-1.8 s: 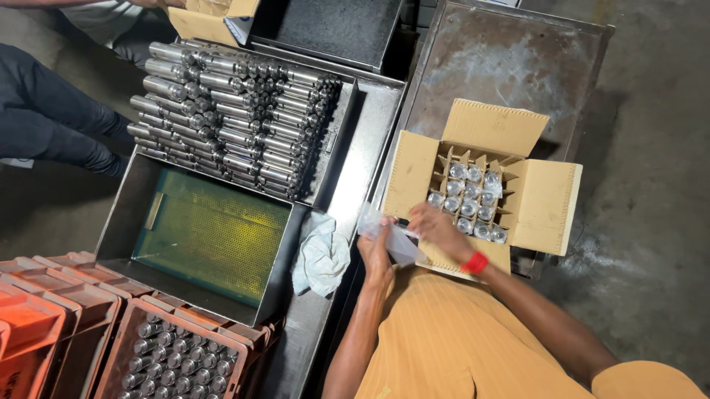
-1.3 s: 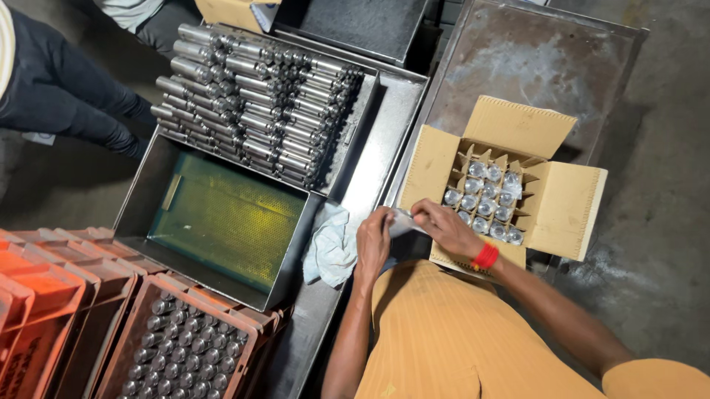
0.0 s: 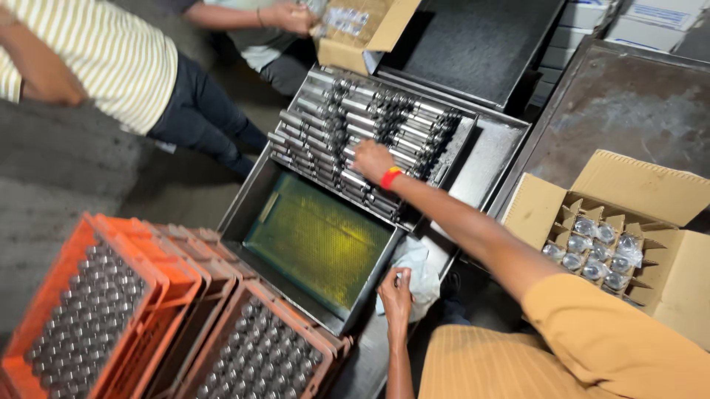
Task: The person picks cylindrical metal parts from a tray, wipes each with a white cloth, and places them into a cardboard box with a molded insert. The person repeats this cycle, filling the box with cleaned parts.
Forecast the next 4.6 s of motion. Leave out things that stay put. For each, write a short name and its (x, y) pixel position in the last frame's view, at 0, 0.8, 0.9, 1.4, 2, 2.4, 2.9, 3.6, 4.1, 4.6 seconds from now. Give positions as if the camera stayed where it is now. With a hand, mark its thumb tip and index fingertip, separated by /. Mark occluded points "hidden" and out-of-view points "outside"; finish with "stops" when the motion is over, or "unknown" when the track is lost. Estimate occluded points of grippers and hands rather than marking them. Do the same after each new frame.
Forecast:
cylindrical steel part: (357, 158) (485, 241) (502, 259) (571, 279) (557, 239) (555, 236) stops
small clear plastic bag: (401, 277) (459, 249) (481, 255) (554, 260) (539, 226) (552, 235) stops
left hand: (407, 269)/(408, 272) (453, 244)/(455, 246) (479, 242)/(480, 241) (571, 275)/(573, 267) (489, 248)/(487, 243) (472, 257)/(469, 252) (502, 265)/(494, 251) (559, 257)/(545, 226) (552, 53)/outside (565, 41)/outside
right hand: (343, 159)/(354, 152) (479, 253)/(489, 233) (494, 271)/(505, 250) (563, 296)/(576, 281) (547, 247)/(552, 233) (550, 226)/(543, 226) (554, 214)/(550, 212) (564, 311)/(607, 262) (563, 305)/(608, 258) (561, 304)/(607, 256)

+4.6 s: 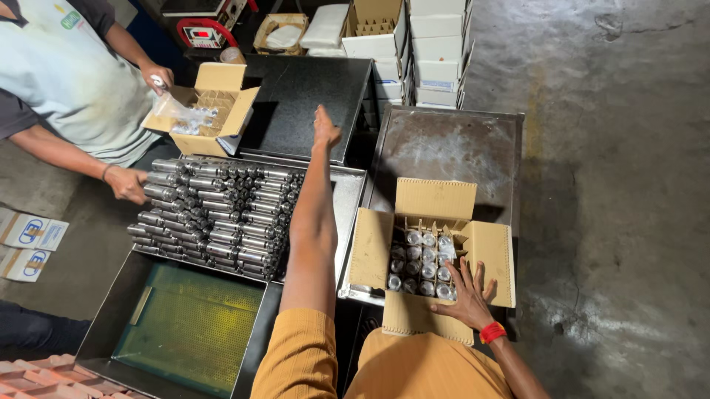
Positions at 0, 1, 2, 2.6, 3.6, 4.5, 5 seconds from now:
large white packet of plastic bags: (326, 25) (326, 25) (326, 25) (326, 25) (326, 25) (482, 159) (484, 161)
left hand: (348, 110)/(316, 78) (348, 124)/(352, 113) (401, 228)/(404, 223) (402, 263)/(400, 262) (408, 272)/(403, 276) (403, 271)/(399, 275) (401, 271)/(396, 277)
right hand: (426, 310)/(444, 258) (425, 310)/(444, 258) (424, 311)/(443, 260) (422, 312)/(443, 260) (424, 310)/(443, 260) (465, 187)/(466, 207) (478, 182)/(483, 199)

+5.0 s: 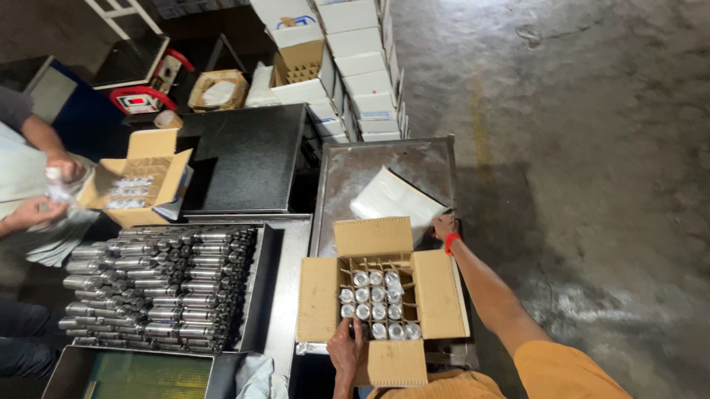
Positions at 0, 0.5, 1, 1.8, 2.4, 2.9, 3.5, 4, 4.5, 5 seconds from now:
large white packet of plastic bags: (397, 203) (399, 202) (392, 195) (396, 188) (392, 177) (392, 183) (393, 183) (392, 185) (397, 186) (390, 175)
left hand: (358, 313)/(354, 321) (357, 313)/(353, 319) (356, 314)/(353, 325) (367, 232)/(361, 223) (409, 218)/(405, 187) (403, 211)/(408, 186) (410, 209)/(410, 198) (410, 214)/(408, 212) (405, 215)/(400, 214) (387, 201)/(382, 200)
right hand: (422, 208)/(430, 224) (406, 204)/(417, 213) (383, 222)/(380, 195) (399, 205)/(405, 183) (406, 207)/(401, 196) (406, 212)/(403, 211) (399, 204)/(402, 206) (400, 206)/(405, 212) (409, 219)/(422, 216) (425, 209)/(433, 205)

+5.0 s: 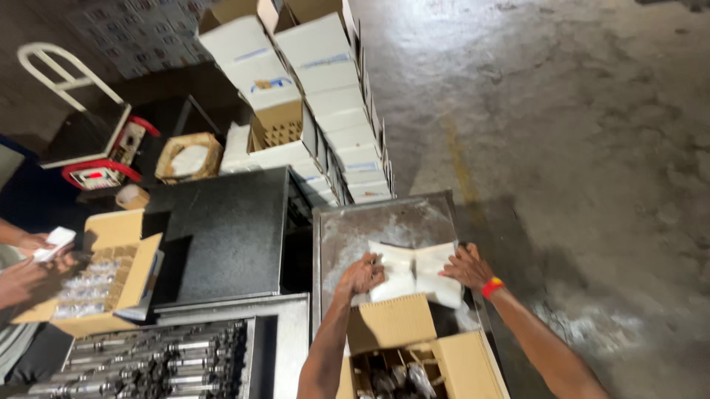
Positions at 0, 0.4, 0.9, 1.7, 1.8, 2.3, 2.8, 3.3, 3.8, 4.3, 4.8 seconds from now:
large white packet of plastic bags: (415, 273) (415, 273) (414, 277) (415, 277) (416, 278) (415, 277) (412, 277) (414, 290) stops
small stack of white plastic bags: hidden hidden hidden hidden hidden hidden (436, 278) (393, 269) outside outside outside
left hand: (394, 274)/(389, 271) (400, 278)/(403, 268) (353, 357)/(355, 349) outside/(362, 393) outside/(362, 398) outside outside outside/(370, 392) outside outside outside
right hand: (436, 275)/(443, 270) (429, 290)/(427, 279) (414, 281)/(405, 275) (419, 280)/(411, 280) (419, 283)/(408, 281) (422, 280)/(415, 282) (411, 275)/(409, 271) (409, 260)/(409, 262) outside outside outside

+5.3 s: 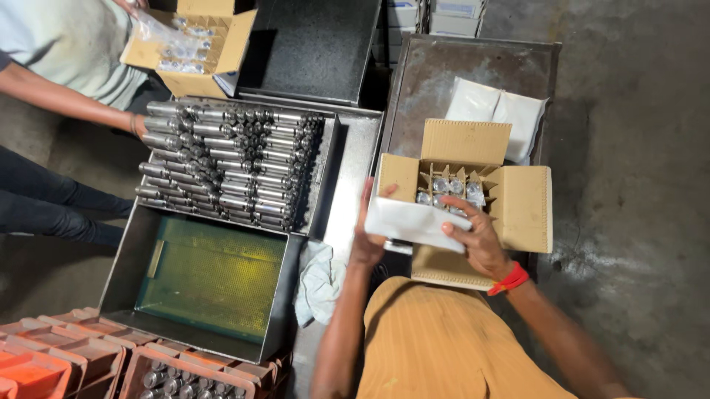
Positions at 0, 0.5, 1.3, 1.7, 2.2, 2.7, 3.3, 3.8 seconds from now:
small stack of white plastic bags: (417, 224) (406, 225) (415, 221) (381, 235) (383, 235) (390, 244) (323, 256) (308, 276)
left hand: (371, 236)/(378, 184) (389, 213)/(404, 213) (392, 201)/(398, 208) (378, 223)/(381, 215) (378, 242)/(376, 233) (396, 237)/(400, 230) (334, 257)/(336, 252) (319, 272)/(321, 272)
right hand: (444, 230)/(441, 207) (440, 232)/(437, 226) (427, 239)/(430, 241) (397, 245)/(398, 228) (395, 231)/(398, 228) (399, 246)/(398, 251) (344, 185)/(344, 181) (213, 134)/(206, 118)

